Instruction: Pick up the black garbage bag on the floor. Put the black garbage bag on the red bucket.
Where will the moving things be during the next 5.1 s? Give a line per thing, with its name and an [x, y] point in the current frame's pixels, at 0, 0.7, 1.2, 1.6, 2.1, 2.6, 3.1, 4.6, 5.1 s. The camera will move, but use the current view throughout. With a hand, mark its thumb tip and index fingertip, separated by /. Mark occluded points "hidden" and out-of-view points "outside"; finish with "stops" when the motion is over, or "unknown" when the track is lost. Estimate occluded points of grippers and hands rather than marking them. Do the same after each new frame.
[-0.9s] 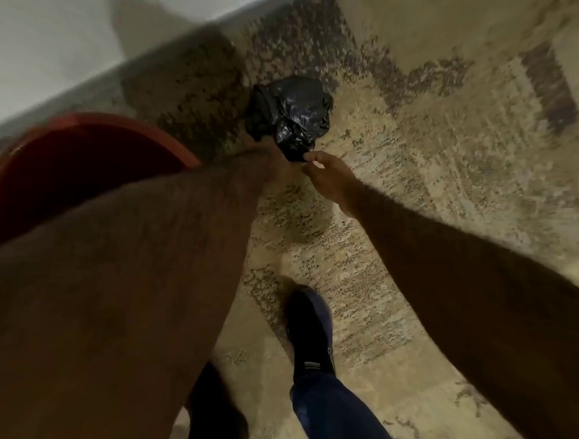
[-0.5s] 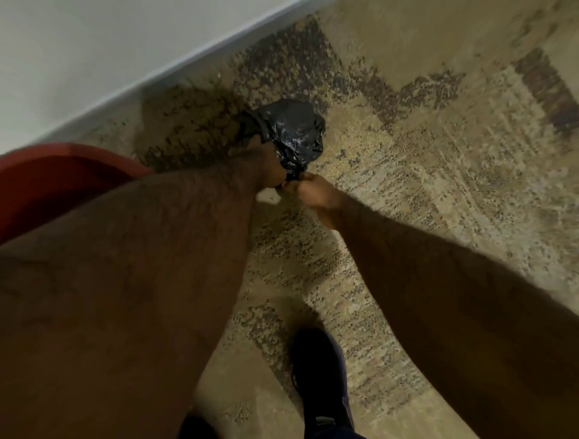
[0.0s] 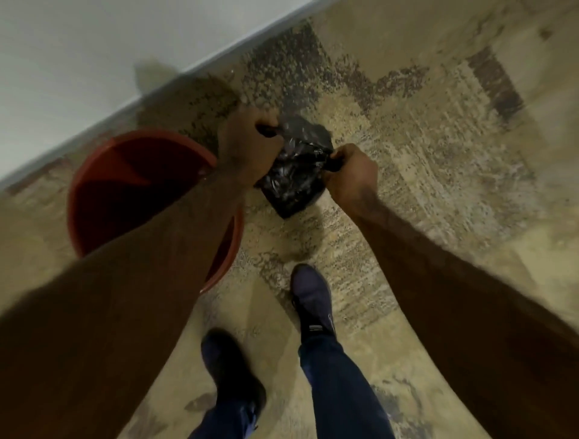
black garbage bag: [295, 167] [85, 188] outside outside outside [29, 268] [92, 246] [145, 221] [129, 222]
left hand: [280, 134]/[274, 121] outside outside outside outside outside outside/[15, 215] [68, 219]/[104, 221] [104, 298]/[104, 294]
right hand: [326, 173]/[330, 159] [261, 40]/[274, 82] [44, 107]/[64, 142] [13, 114]/[91, 147] [35, 294]/[56, 262] [168, 147]/[164, 143] [197, 136]/[188, 145] [230, 180]/[221, 199] [237, 219]/[231, 224]

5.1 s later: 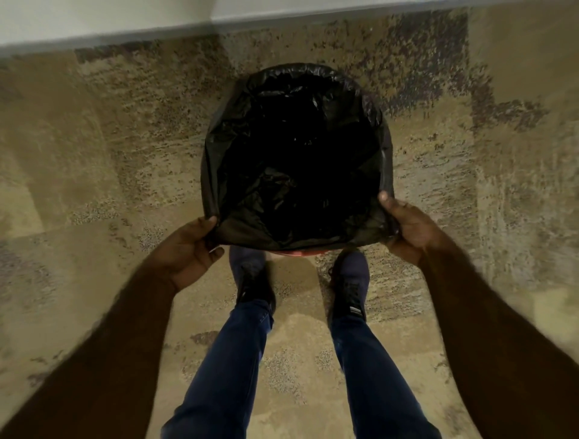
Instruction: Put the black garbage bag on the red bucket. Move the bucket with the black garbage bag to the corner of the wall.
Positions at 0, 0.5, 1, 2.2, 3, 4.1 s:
black garbage bag: [297, 158] [299, 164] [301, 153] [228, 137] hidden hidden
red bucket: [297, 165] [297, 165] [297, 156] [71, 136] hidden hidden
left hand: [213, 219]/[220, 216] [230, 228]/[244, 219] [211, 185]/[223, 185] [160, 258]/[161, 224] unknown
right hand: [380, 194]/[359, 195] [356, 220]/[343, 218] [382, 189]/[365, 194] [323, 265]/[347, 234] unknown

